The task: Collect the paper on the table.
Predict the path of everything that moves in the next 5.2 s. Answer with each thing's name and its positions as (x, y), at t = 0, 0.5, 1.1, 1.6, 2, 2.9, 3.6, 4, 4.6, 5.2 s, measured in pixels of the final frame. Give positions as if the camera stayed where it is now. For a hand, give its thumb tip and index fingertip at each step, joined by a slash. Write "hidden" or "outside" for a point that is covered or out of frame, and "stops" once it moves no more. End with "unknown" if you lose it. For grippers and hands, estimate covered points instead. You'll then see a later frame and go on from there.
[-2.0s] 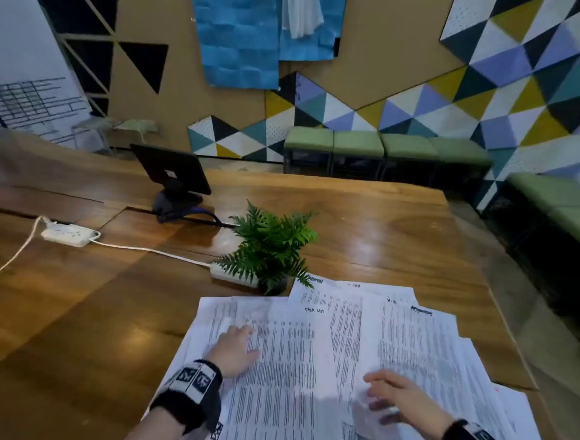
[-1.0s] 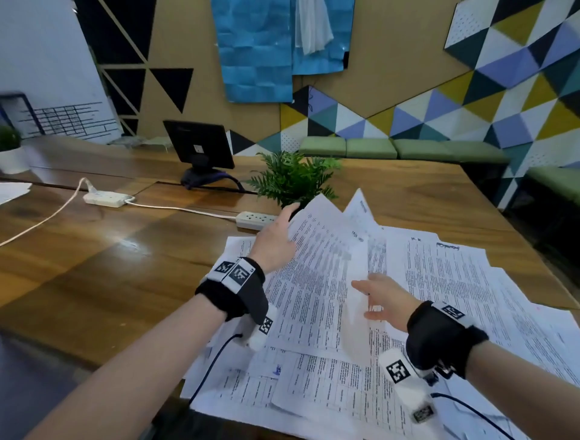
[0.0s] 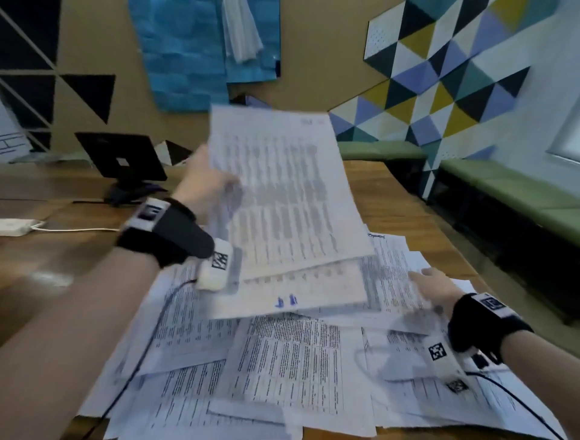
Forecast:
stack of printed papers: (281, 200) (351, 295) (316, 278) (334, 258) (313, 336) (314, 233) (377, 324) (401, 336) (437, 294) (470, 227)
printed paper sheet: hidden hidden hidden hidden hidden hidden hidden (309, 268) (336, 286) (323, 269)
left hand: (238, 180)/(239, 156) (318, 264)/(304, 254) unknown
right hand: (409, 273)/(415, 275) (387, 279)/(388, 283) (354, 270)/(358, 271) (375, 263)/(380, 261) (348, 313)/(360, 317) (433, 321)/(429, 292) (459, 322)/(471, 321) (443, 327)/(451, 315) (485, 292)/(486, 276) (499, 259)/(487, 255)

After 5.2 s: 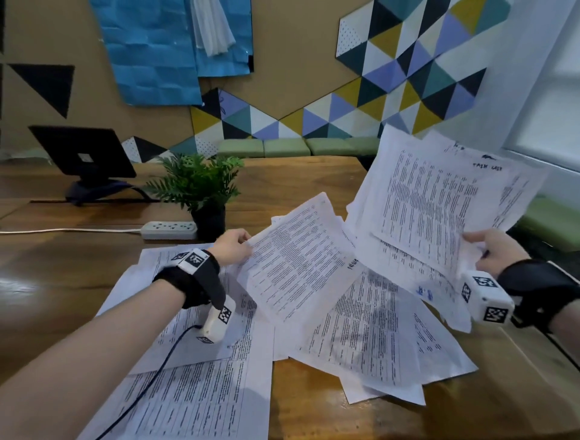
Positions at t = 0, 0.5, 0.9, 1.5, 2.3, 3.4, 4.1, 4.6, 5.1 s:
stack of printed papers: (433, 213) (332, 299) (353, 296) (327, 278) (332, 283) (358, 277) (379, 273) (334, 310) (339, 311)
small batch of printed sheets: (186, 349) (186, 349) (186, 349) (186, 349) (186, 349) (209, 327) (230, 293) (297, 303) hidden
left hand: (252, 249)/(253, 249) (272, 261)/(279, 290) (318, 282)/(309, 286) (274, 279)/(287, 268) (284, 285)/(286, 280) (183, 304)/(146, 285) (177, 275)/(186, 264) (257, 281)/(254, 263) (315, 266)/(302, 277)
right hand: (458, 241)/(449, 239) (382, 285)/(388, 284) (404, 291)/(403, 290) (410, 286)/(408, 296) (380, 270)/(379, 290) (395, 303)/(389, 297) (413, 301)/(404, 290) (381, 282)/(362, 296) (356, 302)/(348, 287)

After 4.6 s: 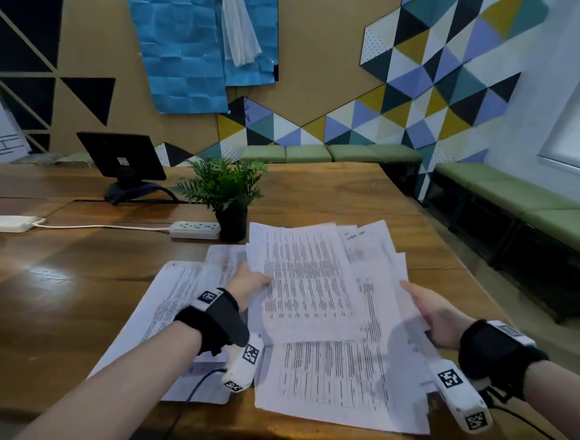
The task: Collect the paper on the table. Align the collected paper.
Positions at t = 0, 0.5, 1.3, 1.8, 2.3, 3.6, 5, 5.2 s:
stack of printed papers: (349, 313) (354, 314) (382, 305) (381, 314) (359, 311) (335, 278) (323, 207) (320, 207)
printed task list sheet: (222, 263) (222, 263) (258, 301) (270, 268) hidden hidden hidden hidden
printed sheet marked IT: (163, 313) (163, 313) (163, 313) (163, 313) (205, 328) (322, 271) hidden hidden
left hand: (274, 281)/(272, 263) (331, 268)/(318, 279) (231, 293)/(214, 284) (231, 268)/(239, 262) (213, 270)/(193, 258) (278, 245)/(282, 241) (285, 198)/(264, 187) (283, 194)/(265, 186)
right hand: (398, 288)/(378, 301) (371, 306)/(364, 291) (418, 315)/(409, 305) (402, 320)/(399, 310) (395, 313)/(390, 308) (395, 295)/(381, 275) (354, 222)/(355, 205) (355, 211)/(357, 193)

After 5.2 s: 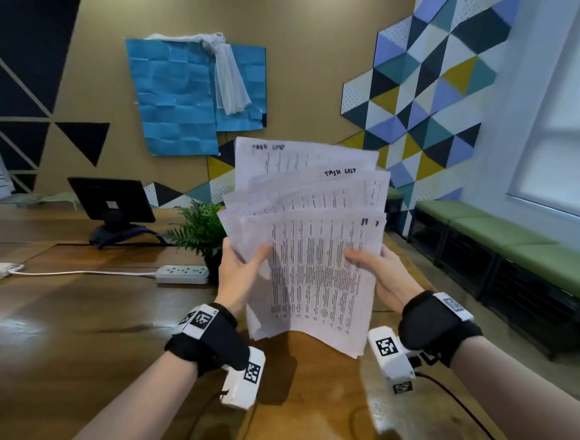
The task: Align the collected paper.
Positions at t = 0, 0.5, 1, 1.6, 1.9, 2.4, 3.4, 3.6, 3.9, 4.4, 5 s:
stack of printed papers: (308, 254) (308, 257) (306, 265) (306, 261) (304, 268) (317, 266) (322, 271) (320, 293) (321, 295) (321, 298) (332, 296)
left hand: (272, 242)/(255, 235) (268, 244)/(257, 236) (274, 268)/(262, 252) (270, 264)/(257, 250) (271, 268)/(261, 252) (287, 231)/(277, 231) (263, 251)/(258, 235) (266, 261)/(243, 225) (285, 262)/(282, 226) (268, 263)/(272, 237) (337, 264)/(337, 249)
right hand: (341, 258)/(342, 240) (340, 246)/(343, 229) (343, 244)/(338, 233) (350, 213)/(377, 163) (333, 207)/(331, 193) (365, 232)/(359, 225) (376, 268)/(370, 256) (372, 276)/(382, 257) (358, 259)/(360, 217) (372, 263)/(360, 239) (383, 276)/(391, 235)

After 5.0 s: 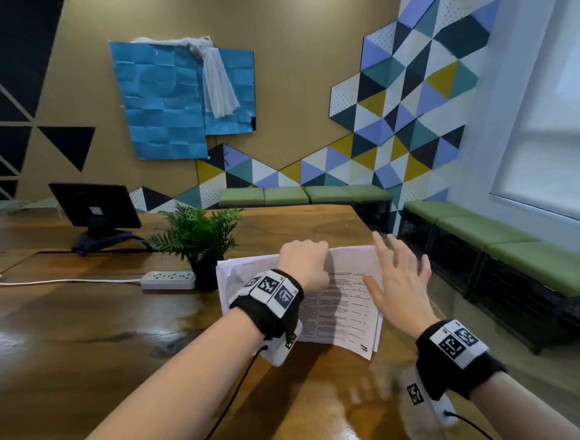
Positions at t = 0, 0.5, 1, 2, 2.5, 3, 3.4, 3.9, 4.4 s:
stack of printed papers: (317, 298) (311, 289) (305, 279) (307, 282) (307, 277) (300, 281) (304, 285) (304, 264) (307, 274)
left hand: (322, 266)/(322, 251) (279, 257)/(277, 241) (267, 263)/(254, 252) (258, 230)/(266, 209) (264, 239)/(247, 212) (256, 240)/(252, 240) (243, 209)/(248, 228) (265, 231)/(252, 210) (265, 267)/(258, 257)
right hand: (367, 276)/(374, 236) (347, 275)/(341, 263) (336, 259)/(338, 245) (346, 234)/(354, 210) (342, 249)/(348, 242) (342, 253)/(335, 246) (336, 263)/(331, 251) (337, 250)/(334, 241) (337, 275)/(339, 261)

